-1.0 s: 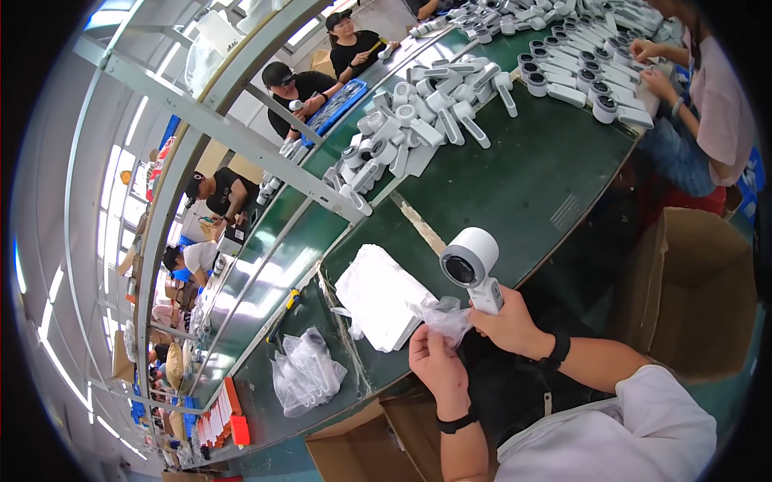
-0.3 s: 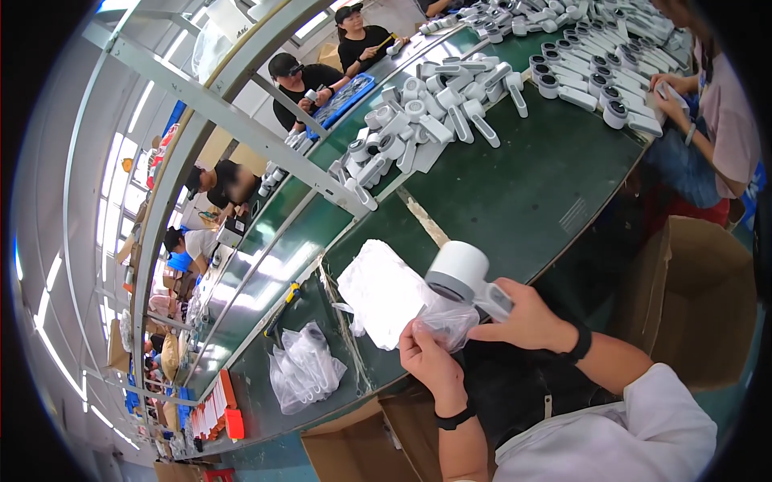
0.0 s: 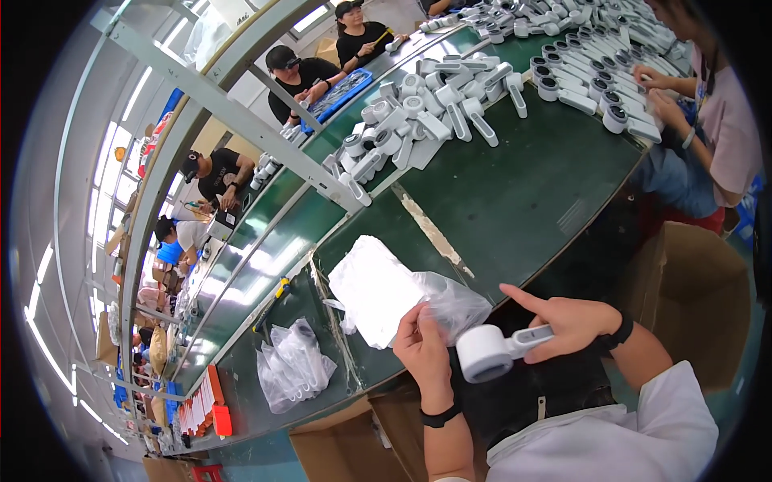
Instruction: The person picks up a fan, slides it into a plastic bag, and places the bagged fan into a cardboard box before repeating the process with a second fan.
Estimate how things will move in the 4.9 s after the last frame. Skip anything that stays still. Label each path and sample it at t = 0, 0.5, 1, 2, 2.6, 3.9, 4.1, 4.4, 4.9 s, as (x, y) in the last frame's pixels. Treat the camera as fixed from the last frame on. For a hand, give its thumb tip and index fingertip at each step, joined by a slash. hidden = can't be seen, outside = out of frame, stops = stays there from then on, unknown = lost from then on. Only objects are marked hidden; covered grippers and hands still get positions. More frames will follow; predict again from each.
white handheld fan: (497, 349) (462, 299) (439, 322) (259, 409) (270, 379) stops
clear plastic bag: (451, 305) (457, 293) (441, 321) (259, 409) (269, 378) stops
left hand: (426, 311)/(428, 305) (478, 325)/(474, 320) (454, 347)/(456, 320) (272, 417)/(264, 424) (303, 369)/(274, 369) (316, 371)/(284, 376) stops
right hand: (532, 358)/(506, 283) (483, 327)/(478, 289) (460, 334)/(459, 311) (476, 288)/(481, 284) stops

